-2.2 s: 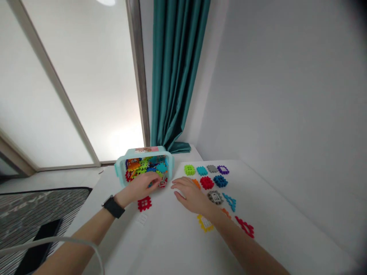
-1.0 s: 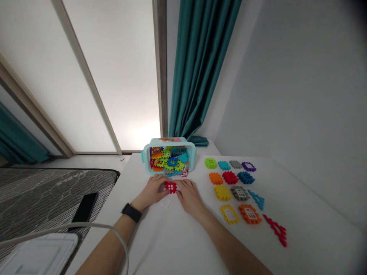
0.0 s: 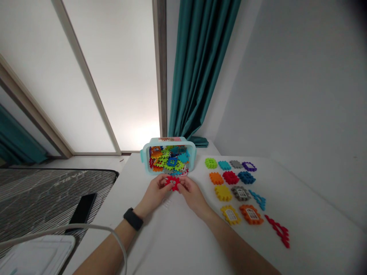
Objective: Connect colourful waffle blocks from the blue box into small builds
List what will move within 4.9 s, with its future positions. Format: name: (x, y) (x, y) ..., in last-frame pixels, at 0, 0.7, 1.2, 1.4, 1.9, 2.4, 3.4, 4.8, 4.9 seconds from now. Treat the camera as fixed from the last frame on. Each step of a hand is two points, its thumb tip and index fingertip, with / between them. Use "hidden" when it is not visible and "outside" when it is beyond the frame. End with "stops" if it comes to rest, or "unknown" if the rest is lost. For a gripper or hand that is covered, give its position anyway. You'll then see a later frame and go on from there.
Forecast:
left hand: (173, 183)/(172, 179) (174, 190)/(172, 180) (173, 193)/(172, 180) (172, 193)/(172, 179) (172, 191)/(172, 176) (171, 189)/(171, 183) (169, 181)/(171, 181) stops

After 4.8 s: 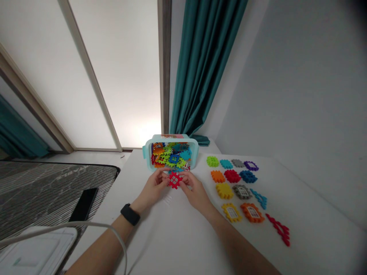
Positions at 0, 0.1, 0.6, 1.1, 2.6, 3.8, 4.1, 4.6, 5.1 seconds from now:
red waffle block with white window: (174, 180) (174, 180) (177, 176) (175, 176) (171, 182) (213, 188) (233, 180) (236, 172) (233, 173)
left hand: (171, 179)/(171, 172) (169, 177)/(169, 172) (173, 186)/(172, 172) (170, 184)/(170, 172) (168, 176)/(169, 176) (213, 198)/(215, 185) (231, 189)/(230, 180) (235, 180)/(235, 172) (234, 180)/(230, 175)
right hand: (180, 183)/(178, 175) (178, 183)/(177, 175) (181, 180)/(181, 170) (182, 182)/(180, 171) (177, 190)/(174, 177) (219, 196)/(215, 189) (241, 188)/(237, 183) (244, 179)/(238, 173) (241, 180)/(236, 177)

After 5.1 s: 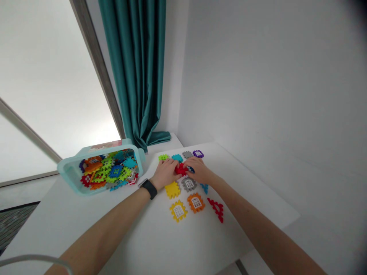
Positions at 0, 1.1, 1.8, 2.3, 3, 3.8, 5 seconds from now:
solid orange waffle block: (93, 166) (93, 166) (93, 166) (93, 166) (93, 166) (93, 166) (93, 179)
small white lattice insert: (95, 234) (95, 234) (95, 234) (103, 227) (111, 212) (106, 211) (106, 211)
left hand: (181, 175)/(178, 170) (162, 177)/(164, 177) (101, 209)/(106, 209) (101, 233)/(107, 222) (108, 209)/(112, 198) (91, 202)/(97, 199) (85, 199)/(86, 186)
right hand: (187, 172)/(184, 171) (171, 175)/(166, 175) (116, 214)/(109, 215) (117, 219)/(109, 222) (123, 210)/(115, 212) (113, 204)/(104, 205) (96, 178)/(96, 178)

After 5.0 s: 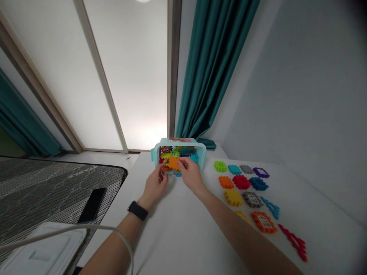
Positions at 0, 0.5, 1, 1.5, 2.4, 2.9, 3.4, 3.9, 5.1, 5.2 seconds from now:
solid orange waffle block: (173, 163) (182, 185) (186, 184) stops
left hand: (166, 175)/(167, 167) (182, 193)/(182, 178) (182, 191)/(183, 176) (180, 188)/(184, 180) (179, 187)/(182, 179) (180, 182)/(181, 176) (180, 185)/(180, 176) (181, 190)/(180, 178) stops
right hand: (178, 162)/(176, 162) (186, 183)/(184, 181) (190, 184)/(190, 181) (189, 187)/(188, 178) (191, 184)/(194, 183) (187, 188)/(186, 179) (186, 187)/(190, 188) (187, 187)/(190, 188) (190, 186)/(192, 179) (190, 186)/(192, 176)

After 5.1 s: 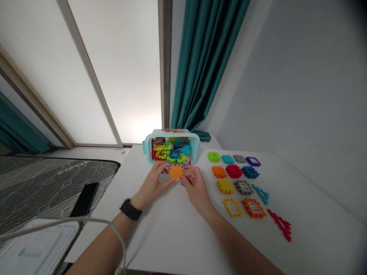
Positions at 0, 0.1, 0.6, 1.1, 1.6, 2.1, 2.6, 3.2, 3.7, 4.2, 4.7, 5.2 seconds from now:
solid orange waffle block: (176, 172) (177, 173) (176, 174) (177, 190) (197, 195) (225, 172) (221, 169) stops
left hand: (175, 180)/(173, 167) (175, 181)/(174, 168) (172, 172)/(173, 168) (180, 180)/(176, 173) (200, 185)/(198, 179) (210, 178)/(212, 176) (215, 173)/(218, 169) (215, 176)/(215, 172) stops
right hand: (182, 176)/(184, 170) (182, 176)/(184, 166) (181, 177)/(184, 176) (188, 192)/(180, 187) (208, 202)/(200, 199) (234, 177)/(231, 175) (228, 172)/(225, 170) (228, 175)/(224, 172) (228, 177)/(222, 172) (227, 176)/(225, 172) (227, 176)/(224, 172) (226, 177)/(222, 170)

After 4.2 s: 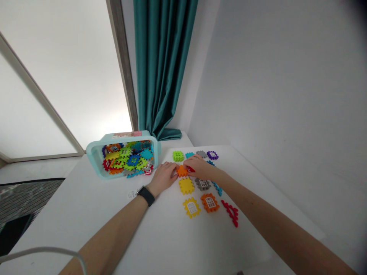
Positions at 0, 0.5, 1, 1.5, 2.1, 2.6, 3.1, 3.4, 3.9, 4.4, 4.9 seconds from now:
orange frame block with white insert: (114, 148) (114, 148) (114, 148) (114, 148) (114, 148) (114, 148) (114, 148) (114, 148) (114, 148) (114, 148) (121, 166)
left hand: (176, 176)/(178, 171) (177, 175)/(178, 172) (176, 175)/(178, 171) (175, 175)/(178, 170) (159, 170)/(162, 169) (123, 189)/(127, 189) (110, 185)/(116, 185) (102, 181)/(109, 181) stops
right hand: (189, 175)/(186, 171) (188, 174)/(186, 170) (188, 175)/(184, 169) (190, 175)/(185, 169) (177, 169)/(172, 167) (143, 191)/(138, 186) (134, 186)/(130, 184) (121, 170)/(117, 167) (121, 162)/(116, 162) (120, 169)/(117, 165) (119, 166)/(119, 167)

